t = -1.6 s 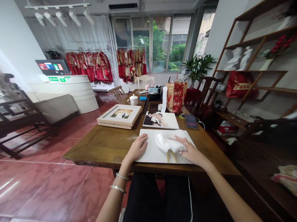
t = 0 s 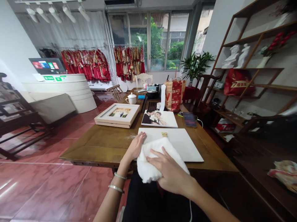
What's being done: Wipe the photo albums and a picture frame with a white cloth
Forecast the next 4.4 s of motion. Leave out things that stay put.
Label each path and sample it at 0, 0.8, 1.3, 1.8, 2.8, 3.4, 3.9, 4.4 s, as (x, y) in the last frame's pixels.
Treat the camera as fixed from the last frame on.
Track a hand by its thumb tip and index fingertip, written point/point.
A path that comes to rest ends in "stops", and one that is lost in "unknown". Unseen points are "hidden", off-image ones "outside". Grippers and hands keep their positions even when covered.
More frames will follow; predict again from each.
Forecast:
white cloth: (159, 158) (149, 129) (160, 131) (165, 157) (167, 161) (176, 133) (186, 152) (182, 136)
left hand: (142, 135)/(147, 135) (147, 141)/(150, 138) stops
right hand: (163, 176)/(145, 161) (147, 131)/(145, 130) (161, 140)/(155, 132) (164, 174)/(150, 157) (176, 182)/(157, 160) (179, 144)/(170, 133) (202, 169)/(181, 150) (189, 147)/(180, 135)

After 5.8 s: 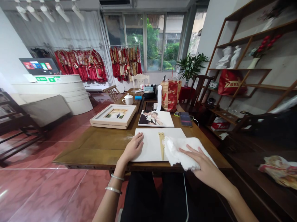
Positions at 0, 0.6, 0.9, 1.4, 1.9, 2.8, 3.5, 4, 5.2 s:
white cloth: (185, 152) (174, 132) (179, 149) (168, 130) (175, 153) (164, 136) (155, 131) (160, 159) (156, 134)
right hand: (197, 169)/(179, 150) (181, 140)/(171, 134) (192, 160)/(175, 148) (169, 137)/(163, 132) (179, 168)/(164, 151) (166, 151)/(156, 140) (157, 137)/(154, 130) (162, 176)/(151, 164) (158, 137)/(154, 133)

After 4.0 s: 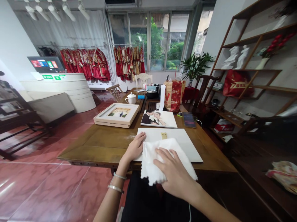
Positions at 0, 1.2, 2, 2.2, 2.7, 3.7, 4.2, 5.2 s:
white cloth: (163, 159) (159, 134) (160, 131) (163, 138) (161, 136) (173, 133) (185, 152) (176, 135)
right hand: (166, 176)/(154, 164) (161, 137)/(158, 133) (164, 140)/(157, 130) (163, 156)/(152, 141) (159, 149)/(153, 135) (175, 143)/(168, 132) (189, 167)/(173, 148) (178, 145)/(171, 134)

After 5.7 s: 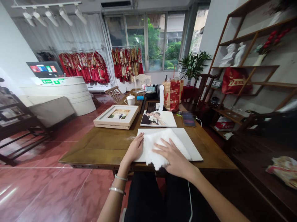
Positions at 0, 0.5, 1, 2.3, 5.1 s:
white cloth: (163, 147) (175, 136) (163, 141) (168, 135) hidden
dark wedding photo panel with white back: (167, 145) (167, 145) (167, 145) (167, 145) (182, 126)
white wedding portrait panel: (158, 119) (158, 119) (158, 119) (158, 119) (158, 112)
left hand: (143, 141)/(147, 136) (143, 141)/(147, 136) (143, 141)/(148, 136) (141, 140)/(142, 133) (151, 114)/(146, 114)
right hand: (169, 164)/(152, 151) (180, 145)/(173, 135) (162, 157)/(150, 145) (172, 145)/(165, 136) (184, 139)/(186, 139)

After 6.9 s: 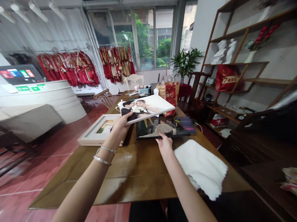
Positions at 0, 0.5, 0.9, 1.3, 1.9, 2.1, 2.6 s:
dark wedding photo panel with white back: (163, 128) (159, 132) (163, 137) stops
white wedding portrait panel: (146, 108) (153, 116) (155, 119) (157, 124) (159, 126) stops
left hand: (134, 112)/(132, 111) (142, 118)/(139, 118) (144, 121)/(141, 122) (147, 126)/(143, 126) (149, 128)/(145, 130) (150, 129)/(146, 131) (151, 135)/(144, 131)
right hand: (158, 131)/(162, 134) (160, 131)/(158, 131) (156, 141)/(156, 138) (167, 142)/(162, 139) (176, 135)/(176, 129) (175, 136)/(175, 130) (174, 138)/(175, 132)

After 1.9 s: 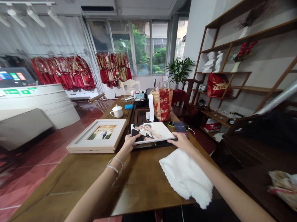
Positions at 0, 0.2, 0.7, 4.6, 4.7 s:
white cloth: (186, 176) (186, 176) (186, 176) (192, 194) (192, 194)
light wooden picture frame: (100, 133) (100, 133) (100, 133) (159, 178) (157, 179)
left hand: (143, 134)/(139, 136) (144, 135)/(140, 136) (144, 141)/(137, 137) (131, 186)/(128, 192) (131, 186)/(127, 193)
right hand: (169, 141)/(169, 135) (168, 142)/(169, 135) (168, 144)/(169, 138) (198, 166)/(189, 168) unknown

